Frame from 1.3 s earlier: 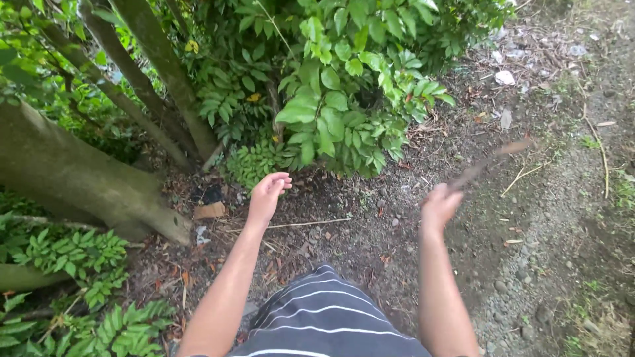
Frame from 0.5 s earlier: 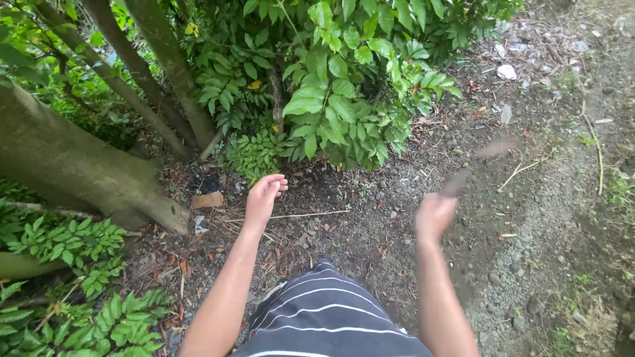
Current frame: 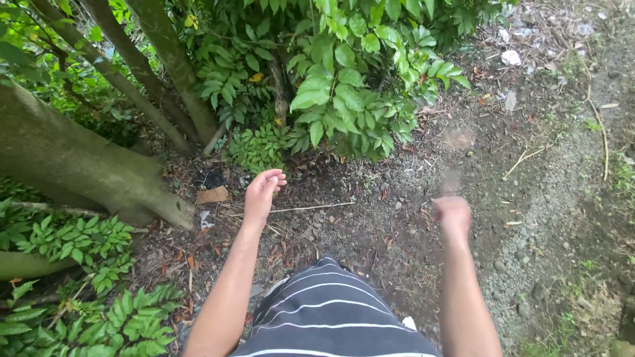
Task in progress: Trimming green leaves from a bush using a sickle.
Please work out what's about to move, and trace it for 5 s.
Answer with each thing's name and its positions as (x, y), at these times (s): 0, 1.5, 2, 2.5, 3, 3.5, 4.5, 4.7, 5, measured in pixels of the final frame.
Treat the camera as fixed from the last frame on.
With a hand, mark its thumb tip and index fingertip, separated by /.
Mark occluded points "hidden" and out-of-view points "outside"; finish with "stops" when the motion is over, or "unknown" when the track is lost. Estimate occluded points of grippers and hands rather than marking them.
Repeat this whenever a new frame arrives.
curved sickle with wooden handle: (454, 161) (381, 182) (329, 194) (510, 198) (339, 195) (425, 155) (357, 208) (418, 143) (480, 148)
left hand: (274, 179)/(281, 172) (255, 183)/(262, 176) (261, 186)/(269, 179) (255, 187)/(262, 180) (284, 171)/(289, 163) (301, 169)/(305, 162) (309, 170)/(312, 162) (305, 171)/(308, 164) (312, 169)/(315, 161)
right hand: (437, 201)/(437, 202) (387, 226)/(386, 228) (339, 232)/(336, 232) (452, 199)/(447, 202) (365, 223)/(364, 226) (405, 191)/(400, 199) (390, 225)/(393, 230) (435, 183)/(433, 189) (447, 160)/(438, 167)

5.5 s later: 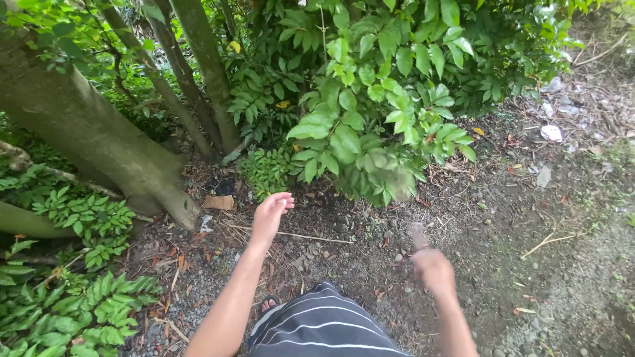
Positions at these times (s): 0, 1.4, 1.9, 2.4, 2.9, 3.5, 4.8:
curved sickle with wooden handle: (412, 208) (303, 248) (474, 238) (344, 233) (370, 212) (476, 200) (336, 243)
left hand: (284, 201)/(290, 195) (259, 193)/(268, 190) (252, 199)/(260, 195) (261, 205)/(268, 200) (285, 213)/(293, 207) (293, 223)/(298, 215) (281, 197)/(288, 193)
right hand: (416, 256)/(415, 257) (331, 279)/(333, 279) (429, 240)/(430, 243) (358, 277)/(358, 278) (372, 247)/(372, 252) (441, 217)/(437, 223) (357, 276)/(360, 274)

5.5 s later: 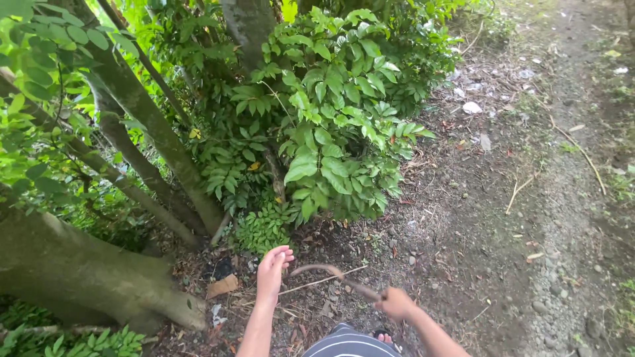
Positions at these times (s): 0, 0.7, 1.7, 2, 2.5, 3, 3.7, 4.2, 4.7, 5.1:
curved sickle with wooden handle: (343, 280) (359, 252) (357, 274) (446, 177) (368, 256) (382, 212) (434, 183) (377, 193) (328, 265) (410, 184)
left hand: (282, 254)/(288, 247) (284, 252)/(289, 246) (293, 255)/(297, 249) (301, 256)/(304, 249) (310, 261)/(312, 254) (326, 258)/(330, 250) (309, 260)/(312, 253) (266, 259)/(270, 252) (248, 263)/(253, 255) (244, 255)/(250, 247)
right hand: (375, 300)/(372, 298) (380, 278)/(377, 278) (395, 290)/(396, 290) (425, 202)/(423, 208) (403, 275)/(404, 274) (401, 243)/(404, 248) (424, 208)/(422, 215) (396, 235)/(398, 238) (357, 284)/(356, 288) (402, 214)/(402, 220)

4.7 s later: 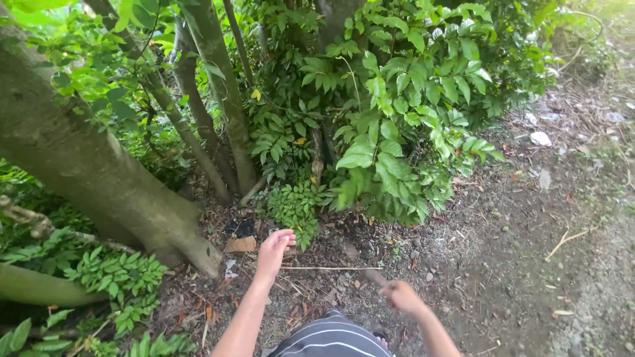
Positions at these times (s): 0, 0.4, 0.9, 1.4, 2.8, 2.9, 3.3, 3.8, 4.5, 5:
curved sickle with wooden handle: (359, 264) (478, 212) (370, 263) (433, 218) (489, 197) (437, 213) (394, 238) (361, 273) (382, 245) (442, 199)
left hand: (286, 238)/(292, 232) (285, 230)/(292, 223) (307, 228)/(313, 222) (329, 235)/(334, 229) (347, 241)/(353, 236) (345, 241)/(352, 235) (326, 240)/(333, 234) (310, 244)/(318, 238) (298, 256)/(305, 249) (300, 255)/(307, 249)
right hand: (384, 292)/(382, 296) (458, 241)/(456, 246) (399, 305)/(396, 302) (433, 259)/(431, 266) (461, 245)/(460, 247) (433, 256)/(431, 264) (422, 289)/(423, 288) (387, 301)/(385, 301) (392, 280)/(390, 282) (425, 253)/(427, 256)

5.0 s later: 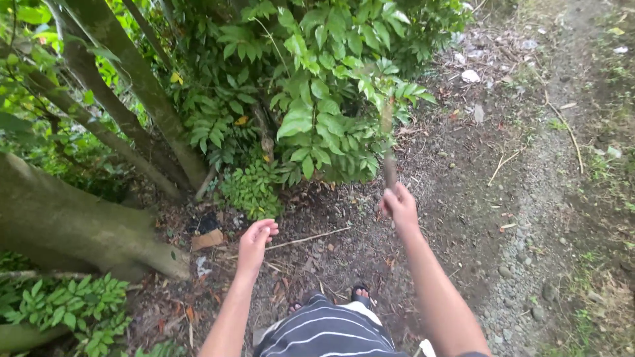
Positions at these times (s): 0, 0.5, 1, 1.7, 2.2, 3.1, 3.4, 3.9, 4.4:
curved sickle with wooden handle: (388, 141) (338, 223) (399, 144) (407, 121) (377, 157) (394, 138) (371, 170) (419, 149) (324, 234)
left hand: (266, 229)/(273, 221) (285, 230)/(289, 222) (320, 220)/(322, 212) (320, 215)/(322, 207) (301, 209)/(303, 201) (286, 197)/(292, 190) (279, 201)/(285, 195) (278, 204)/(284, 197) (286, 204)/(291, 197)
right hand: (383, 195)/(385, 197) (370, 247)/(372, 249) (402, 188)/(403, 192) (403, 167)/(401, 171) (404, 200)/(405, 201) (387, 190)/(388, 195) (370, 205)/(371, 215) (401, 196)/(400, 199) (361, 257)/(360, 257)

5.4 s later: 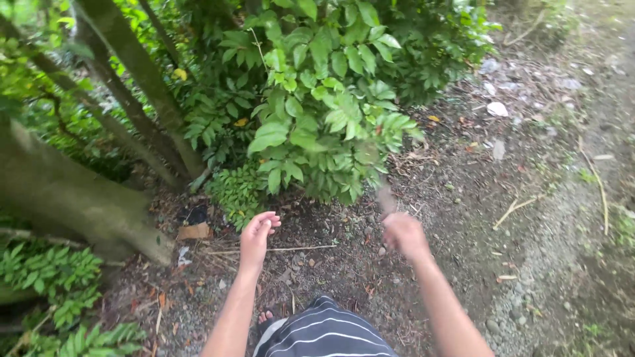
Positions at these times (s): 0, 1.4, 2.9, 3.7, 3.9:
curved sickle with wooden handle: (378, 178) (317, 234) (308, 222) (328, 206) (409, 160)
left hand: (268, 222)/(274, 214) (255, 220)/(262, 213) (238, 209)/(247, 202) (255, 213)/(263, 206) (256, 215)/(263, 208)
right hand: (388, 220)/(384, 222) (348, 263)/(349, 264) (323, 266)/(325, 267) (348, 254)/(349, 250) (387, 212)/(388, 216)

